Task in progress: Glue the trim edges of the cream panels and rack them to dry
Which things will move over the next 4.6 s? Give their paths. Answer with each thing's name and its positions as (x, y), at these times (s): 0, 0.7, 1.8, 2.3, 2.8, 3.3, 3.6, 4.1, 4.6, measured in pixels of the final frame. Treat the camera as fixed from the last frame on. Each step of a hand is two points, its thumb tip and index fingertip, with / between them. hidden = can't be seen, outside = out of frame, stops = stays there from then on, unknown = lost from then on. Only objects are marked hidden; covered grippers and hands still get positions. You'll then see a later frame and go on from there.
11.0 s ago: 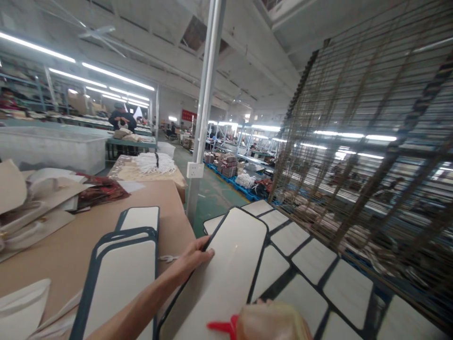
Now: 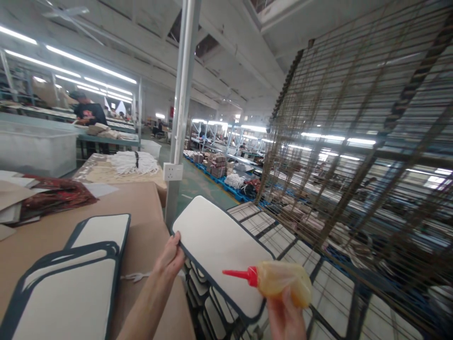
glue squeeze bottle with red nozzle: (280, 281) (289, 249) (320, 270) (323, 282) (324, 296) (330, 306) (331, 308) (319, 288) (300, 272)
cream panel with dark trim: (221, 253) (211, 293) (179, 339) outside outside outside (172, 327) (177, 317) (182, 318)
left hand: (180, 233)/(182, 224) (207, 237)/(207, 232) (242, 309)/(244, 314) (238, 284)/(236, 298) (228, 276)/(232, 285) (215, 262)/(217, 269) (208, 254)/(214, 256) (204, 246)/(202, 247) (199, 243)/(195, 243)
right hand: (285, 286)/(289, 273) (296, 248)/(296, 235) (332, 274)/(312, 240) (332, 289)/(320, 254) (330, 303)/(316, 258) (337, 310)/(320, 263) (338, 313)/(338, 278) (323, 289)/(332, 273) (306, 274)/(311, 259)

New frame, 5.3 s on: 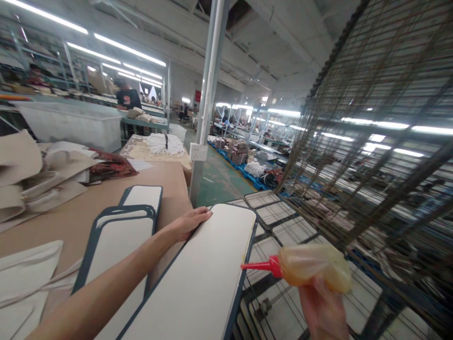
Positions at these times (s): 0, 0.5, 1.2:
glue squeeze bottle with red nozzle: (311, 266) (309, 277) (308, 291)
left hand: (217, 213)/(211, 216) (213, 209)/(208, 211) (206, 203)/(204, 205)
right hand: (317, 268)/(321, 252) (313, 279)/(314, 259) (312, 293)/(303, 263)

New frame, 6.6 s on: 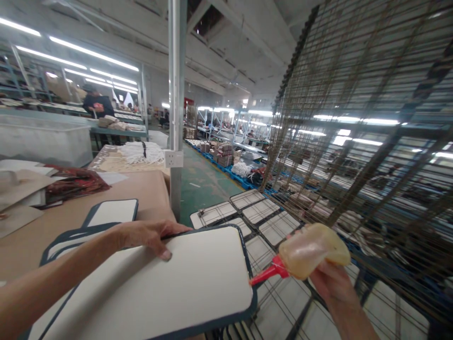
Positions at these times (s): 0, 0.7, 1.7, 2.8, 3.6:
glue squeeze bottle with red nozzle: (310, 252) (314, 260) (320, 257) (303, 261) (290, 274)
cream panel with dark trim: (166, 285) (163, 290) (185, 272) (178, 281) (176, 291)
left hand: (170, 262)/(195, 246) (164, 266)/(196, 249) (173, 264)/(193, 239) (168, 267)/(188, 236) (172, 259)/(188, 233)
right hand: (320, 253)/(309, 227) (324, 265)/(310, 232) (325, 256)/(331, 240) (306, 263)/(315, 247) (293, 277)/(299, 258)

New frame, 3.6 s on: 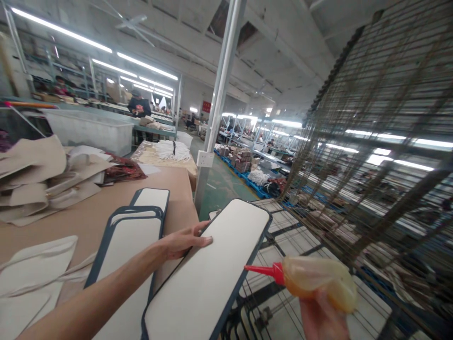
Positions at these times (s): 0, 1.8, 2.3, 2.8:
glue squeeze bottle with red nozzle: (316, 280) hidden hidden (288, 230)
cream panel with dark trim: (211, 269) (214, 244) (217, 230) (230, 249)
left hand: (211, 242)/(220, 225) (215, 218)/(215, 214) (213, 212)/(209, 211) (229, 232)/(223, 218)

